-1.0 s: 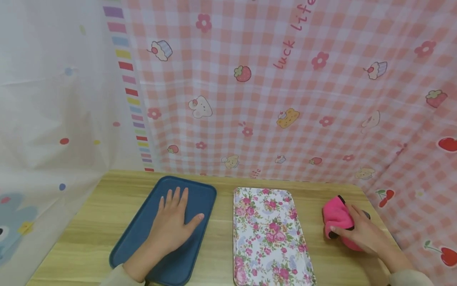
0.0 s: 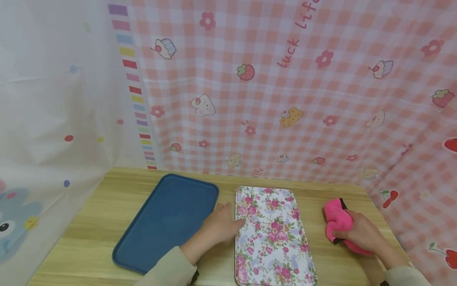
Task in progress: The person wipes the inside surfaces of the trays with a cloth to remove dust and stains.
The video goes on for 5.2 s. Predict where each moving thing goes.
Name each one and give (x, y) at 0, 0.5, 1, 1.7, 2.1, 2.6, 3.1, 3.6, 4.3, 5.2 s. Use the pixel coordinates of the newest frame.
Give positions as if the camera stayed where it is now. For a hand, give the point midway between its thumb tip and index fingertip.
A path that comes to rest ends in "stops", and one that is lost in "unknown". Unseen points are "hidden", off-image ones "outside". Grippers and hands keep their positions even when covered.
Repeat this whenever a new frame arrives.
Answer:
white floral tray: (272, 234) (272, 234) (272, 235) (273, 236) (273, 235) (273, 231) (276, 226) (277, 222) stops
pink cloth with black trim: (345, 226) (345, 226) (344, 226) (344, 226) (347, 223) (347, 215) (341, 199) (317, 183) (304, 182) (302, 184)
left hand: (236, 208) (234, 225) (236, 226) (239, 223) (239, 225) (240, 222) (245, 217) (248, 212) stops
right hand: (332, 217) (331, 217) (331, 217) (331, 219) (336, 213) (336, 208) (332, 194) (313, 183) (295, 184) (295, 180)

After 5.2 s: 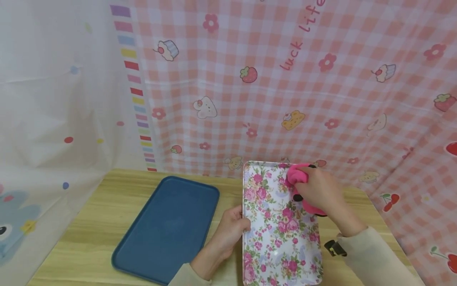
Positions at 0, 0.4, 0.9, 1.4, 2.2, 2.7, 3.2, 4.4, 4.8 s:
pink cloth with black trim: (305, 187) (296, 185) (279, 184) (267, 183) (260, 188) (266, 197) (285, 197) (299, 206) (288, 207)
right hand: (297, 183) (287, 181) (270, 179) (256, 179) (250, 182) (256, 191) (275, 189) (288, 195) (276, 197)

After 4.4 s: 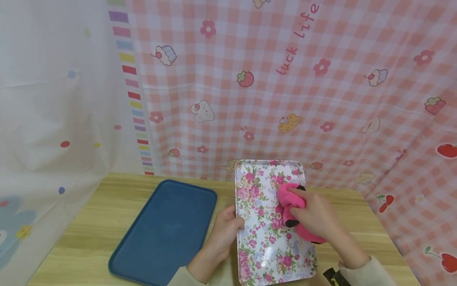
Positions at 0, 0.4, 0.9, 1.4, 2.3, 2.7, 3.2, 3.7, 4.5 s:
pink cloth with black trim: (296, 208) (285, 209) (267, 209) (257, 211) (272, 217) (287, 214) (297, 218) (297, 224) (268, 233)
right hand: (285, 197) (273, 199) (257, 199) (248, 204) (262, 208) (276, 204) (285, 206) (285, 211) (257, 223)

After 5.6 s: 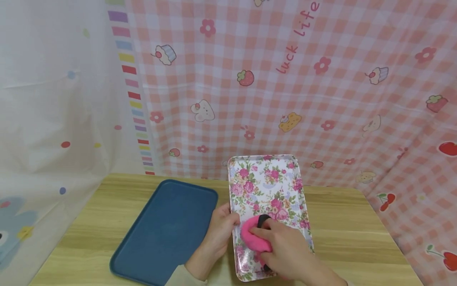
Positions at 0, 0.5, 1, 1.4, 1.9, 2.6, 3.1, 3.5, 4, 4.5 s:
pink cloth with black trim: (261, 241) (282, 237) (297, 238) (303, 245) (302, 260) (274, 264) (252, 265) (255, 253) (259, 232) (255, 212)
right hand: (252, 237) (273, 232) (284, 232) (291, 239) (295, 264) (272, 270) (248, 271) (248, 251) (251, 229) (248, 211)

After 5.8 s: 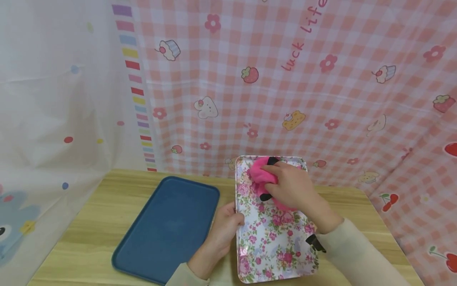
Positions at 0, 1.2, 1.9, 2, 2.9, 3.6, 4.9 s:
pink cloth with black trim: (268, 180) (276, 220) (276, 252) (276, 247) (280, 187) (296, 182) (299, 227)
right hand: (262, 175) (268, 216) (269, 248) (269, 243) (273, 182) (289, 177) (290, 220)

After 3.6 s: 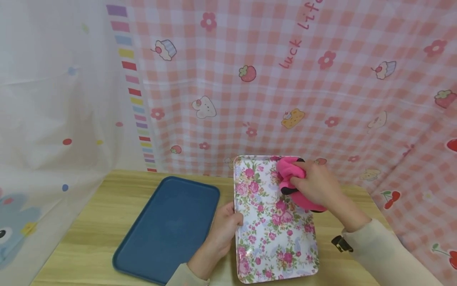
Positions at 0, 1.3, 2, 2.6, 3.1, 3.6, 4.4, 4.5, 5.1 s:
white floral tray: (275, 218) (271, 215) (265, 212) (263, 215) (271, 229) (271, 232) (271, 233) (271, 234) (275, 235)
pink cloth with black trim: (296, 181) (299, 226) (306, 252) (333, 245) (346, 229) (347, 223) (348, 227) stops
left hand: (245, 210) (243, 209) (239, 208) (236, 209) (241, 221) (242, 224) (239, 225) (241, 225) (244, 224)
right hand: (289, 176) (290, 219) (296, 244) (318, 227) (330, 212) (334, 205) (334, 210) stops

